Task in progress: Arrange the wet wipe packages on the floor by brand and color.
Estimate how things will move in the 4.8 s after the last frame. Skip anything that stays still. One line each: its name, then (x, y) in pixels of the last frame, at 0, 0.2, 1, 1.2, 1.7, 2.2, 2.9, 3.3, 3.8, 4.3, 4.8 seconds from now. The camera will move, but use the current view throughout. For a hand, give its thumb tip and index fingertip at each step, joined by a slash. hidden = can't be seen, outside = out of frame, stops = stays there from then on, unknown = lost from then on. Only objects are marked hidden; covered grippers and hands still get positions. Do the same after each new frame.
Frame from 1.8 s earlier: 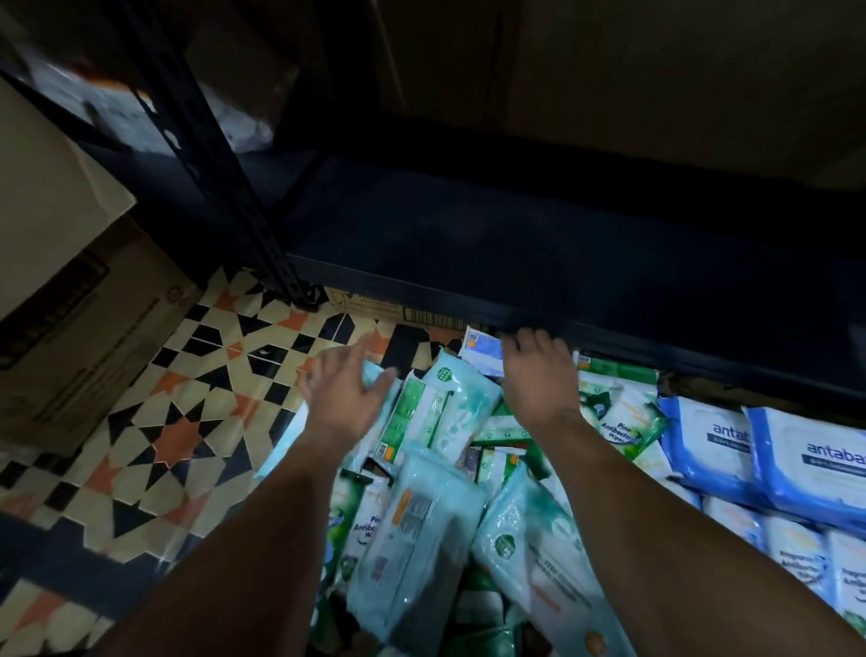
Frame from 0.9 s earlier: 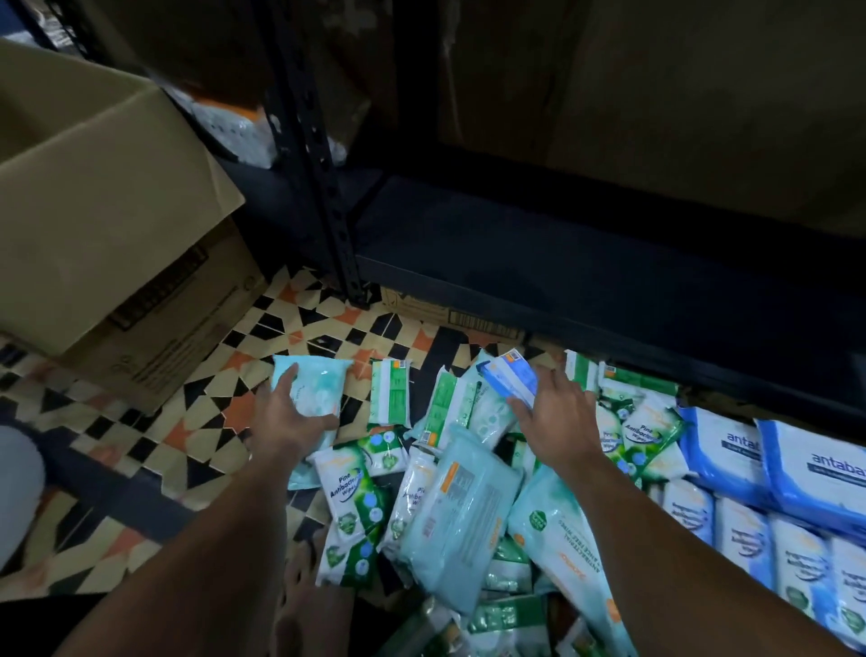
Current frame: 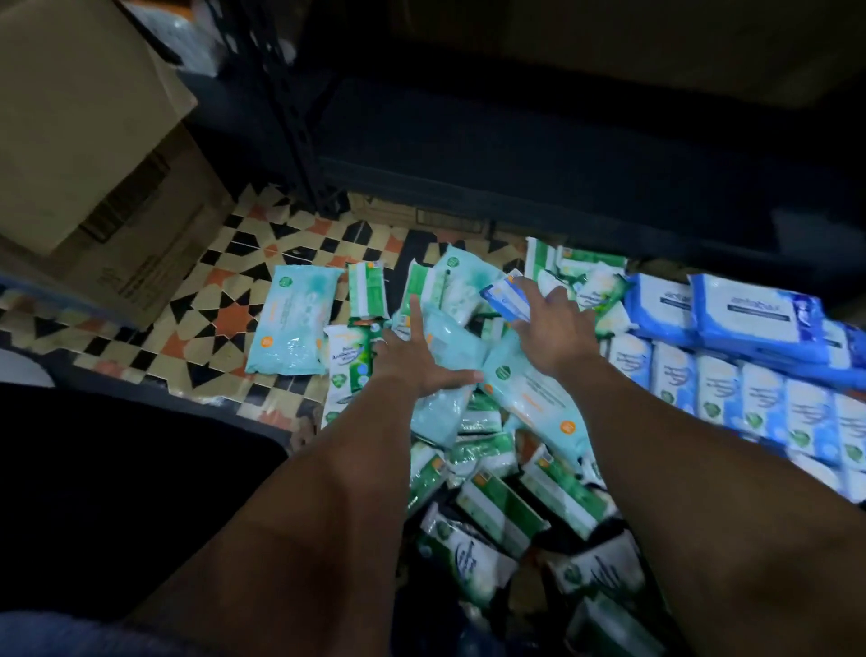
large teal wipes pack: (444, 373) (451, 368) (351, 284) (342, 304) (354, 302) stops
large teal wipes pack: (463, 284) (463, 284) (463, 284) (463, 284) (459, 300) (436, 250) (444, 277) (453, 270) (440, 274) stops
large teal wipes pack: (534, 400) (534, 400) (525, 352) (519, 338) (509, 366) (511, 361) (502, 357) (505, 367) (538, 383) stops
small blue and white wipes pack: (509, 299) (530, 338) (549, 334) (541, 320) (535, 351) (536, 348) (526, 338) (521, 337) (610, 355) (635, 363) (604, 340)
left hand: (480, 380)/(411, 296) (481, 406)/(418, 303) (375, 275)/(325, 268) (353, 282)/(312, 287) (460, 288)/(434, 229) (459, 261)/(421, 234) (475, 293)/(433, 250) (479, 289)/(440, 248) (565, 355)/(565, 309) (594, 312)/(608, 287) (615, 293)/(599, 266)
right hand: (517, 317)/(521, 278) (540, 355)/(537, 313) (524, 380)/(559, 305) (525, 370)/(551, 293) (521, 401)/(543, 329) (520, 373)/(534, 330) (488, 388)/(534, 315) (509, 355)/(527, 323) (612, 370)/(621, 344) (636, 381)/(645, 357) (595, 358)/(615, 328)

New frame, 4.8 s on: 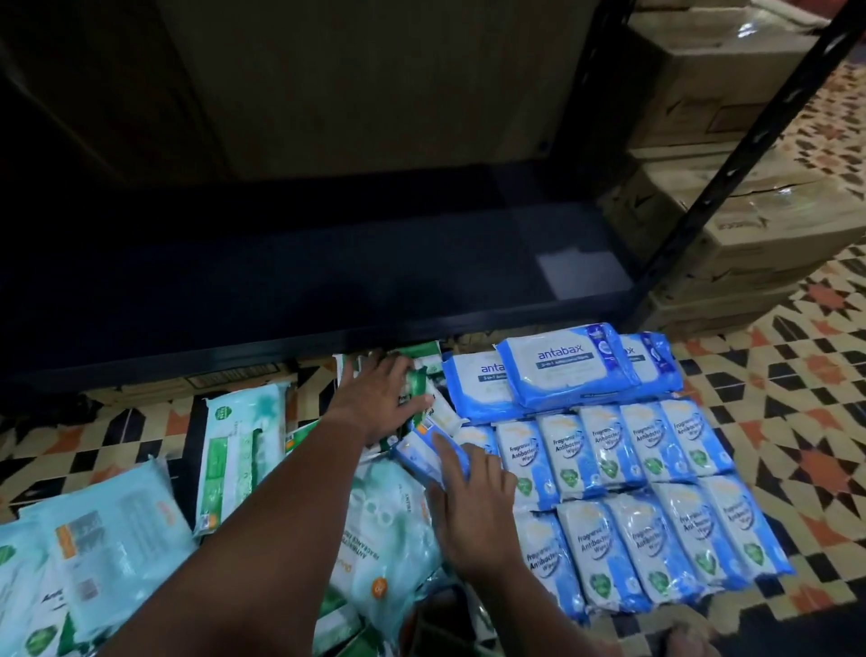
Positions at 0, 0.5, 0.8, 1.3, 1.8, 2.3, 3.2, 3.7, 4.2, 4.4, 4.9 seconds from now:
small blue and white wipes pack: (433, 455) (390, 465) (400, 462) (425, 425) (423, 430) (450, 476) (588, 595) (624, 595) (613, 580) stops
small blue and white wipes pack: hidden (426, 375) (426, 375) (426, 375) (404, 385) (347, 396) (487, 575) (505, 594) stops
left hand: (429, 394)/(409, 364) (365, 412)/(341, 385) (349, 405)/(333, 379) (395, 399)/(405, 356) (371, 402)/(385, 380) (350, 373)/(330, 359) (483, 525)/(462, 505) (486, 559)/(486, 512) (504, 573)/(481, 538) (504, 571)/(479, 535) (499, 570)/(472, 531)
right hand: (431, 482)/(440, 436) (396, 489)/(405, 444) (402, 495)/(417, 451) (419, 467)/(442, 413) (422, 464)/(443, 406) (435, 492)/(459, 428) (596, 566)/(602, 551) (548, 589)/(606, 616) (551, 581)/(574, 526) (554, 584)/(557, 519) (553, 585)/(555, 517)

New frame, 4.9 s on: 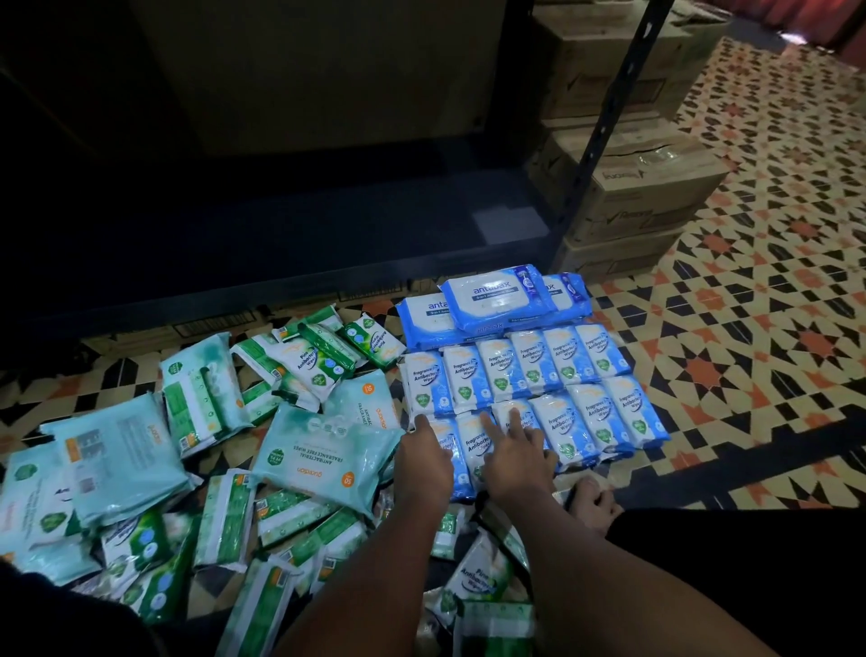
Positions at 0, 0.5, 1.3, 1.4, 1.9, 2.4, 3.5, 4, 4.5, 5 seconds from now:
small green and white wipes pack: (261, 360) (261, 360) (264, 358) (264, 357) (271, 358) (261, 350) (294, 575) (295, 556) stops
small green and white wipes pack: (306, 363) (306, 363) (299, 354) (298, 353) (306, 345) (313, 335) (358, 586) (371, 574) stops
small green and white wipes pack: hidden hidden hidden hidden hidden (303, 380) (303, 380) (303, 380) (323, 362) (320, 368)
left hand: (444, 451)/(423, 426) (428, 426)/(420, 423) (276, 362)/(245, 346) (278, 359)/(245, 349) (281, 363)/(234, 339) (253, 362)/(227, 347) (252, 609)/(275, 566) (280, 410)/(266, 416) (332, 371)/(293, 351) (319, 382)/(286, 347)
right hand: (486, 458)/(488, 411) (467, 429)/(470, 404) (284, 389)/(323, 326) (282, 386)/(319, 319) (301, 366)/(327, 313) (314, 354)/(314, 306) (364, 624)/(326, 556) (352, 402)/(363, 383) (371, 362)/(369, 329) (358, 373)/(364, 320)

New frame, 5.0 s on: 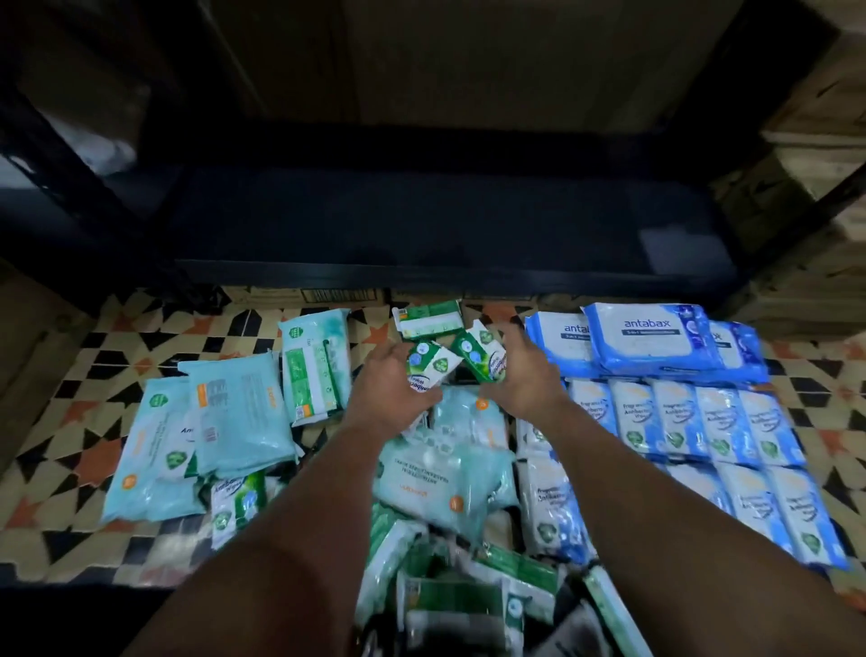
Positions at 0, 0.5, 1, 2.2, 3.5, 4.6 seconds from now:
small green and white wipes pack: (430, 366) (394, 510) (380, 577) (380, 577) hidden hidden
small green and white wipes pack: (480, 352) (460, 545) (463, 571) (463, 571) hidden hidden
small green and white wipes pack: (378, 408) (378, 408) (378, 408) (378, 354) hidden hidden
small green and white wipes pack: (429, 318) (429, 318) (429, 318) (436, 335) hidden hidden
left hand: (440, 389)/(410, 342) (398, 600)/(383, 514) (394, 527)/(373, 524) (399, 348)/(370, 331) (361, 349)/(289, 326) (372, 521)/(341, 486)
right hand: (479, 388)/(495, 331) (496, 618)/(457, 521) (406, 563)/(463, 536) (452, 361)/(458, 320) (424, 422)/(477, 377) (420, 426)/(480, 378)

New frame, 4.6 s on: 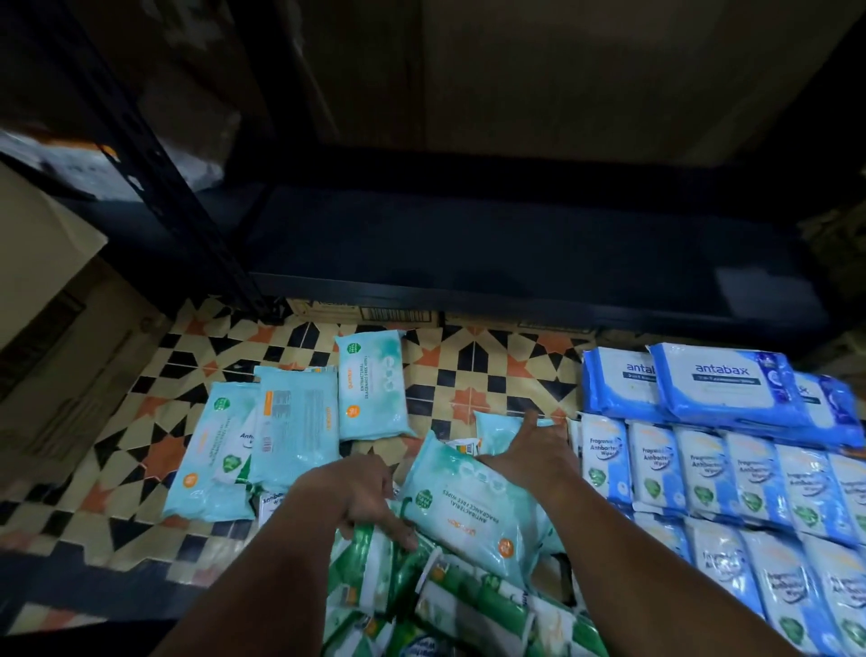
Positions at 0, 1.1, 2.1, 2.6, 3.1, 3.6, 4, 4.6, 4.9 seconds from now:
large teal wipes pack: (372, 383) (424, 368) (401, 357) (398, 354) (371, 346) (348, 342) (343, 343) (320, 361) (320, 361)
large teal wipes pack: (470, 508) (470, 508) (470, 508) (470, 508) (470, 508) (470, 508) (470, 508) (470, 508) (465, 484)
large teal wipes pack: (514, 447) (498, 424) (473, 354) (496, 364) (466, 352) (440, 353) (440, 356) (419, 371) (419, 371)
left hand: (420, 549)/(388, 508) (415, 414)/(439, 329) (390, 382)/(415, 328) (380, 385)/(411, 327) (362, 381)/(384, 318) (326, 371)/(359, 319) (332, 389)/(354, 331) (269, 433)/(206, 421) (222, 446)/(224, 435)
right hand: (470, 454)/(532, 409) (463, 444)/(519, 395) (457, 391)/(493, 308) (486, 392)/(468, 334) (450, 381)/(452, 333) (465, 390)/(436, 337) (454, 395)/(436, 350) (450, 556)/(406, 441) (449, 535)/(403, 443)

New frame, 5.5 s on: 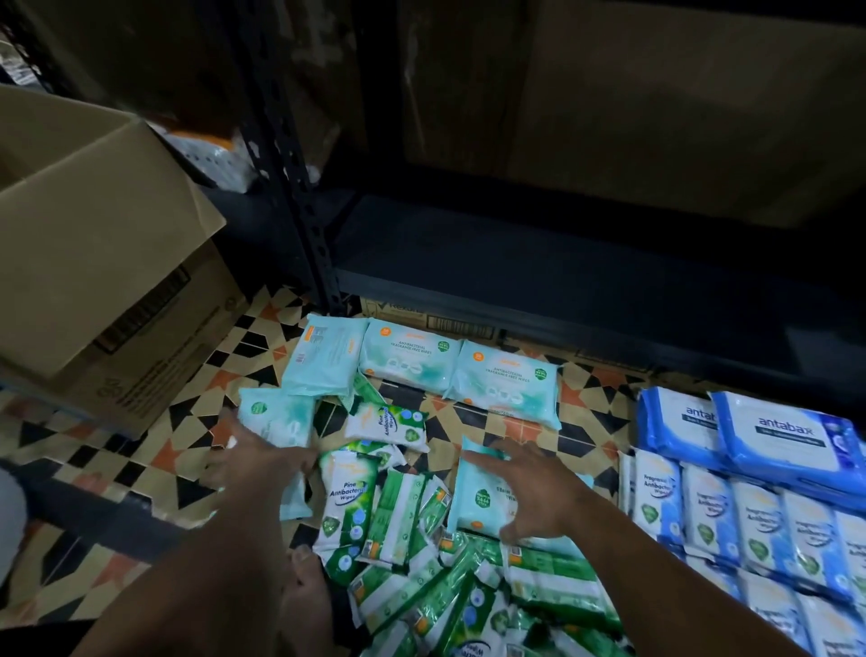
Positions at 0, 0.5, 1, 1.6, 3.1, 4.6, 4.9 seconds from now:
large teal wipes pack: (316, 388) (361, 338) (427, 343) (431, 339) (406, 316) (406, 316) (413, 315)
large teal wipes pack: (325, 356) (325, 356) (325, 356) (325, 356) (318, 346) (457, 352) (457, 354)
large teal wipes pack: (521, 499) (510, 424) (506, 371) (500, 374) (511, 377) (535, 370) (532, 371)
right hand: (501, 535)/(463, 447) (496, 392)/(545, 372) (529, 385)/(529, 388) (537, 378)/(554, 387) (491, 399)/(463, 354) (487, 354)/(500, 364) (506, 351)/(563, 350)

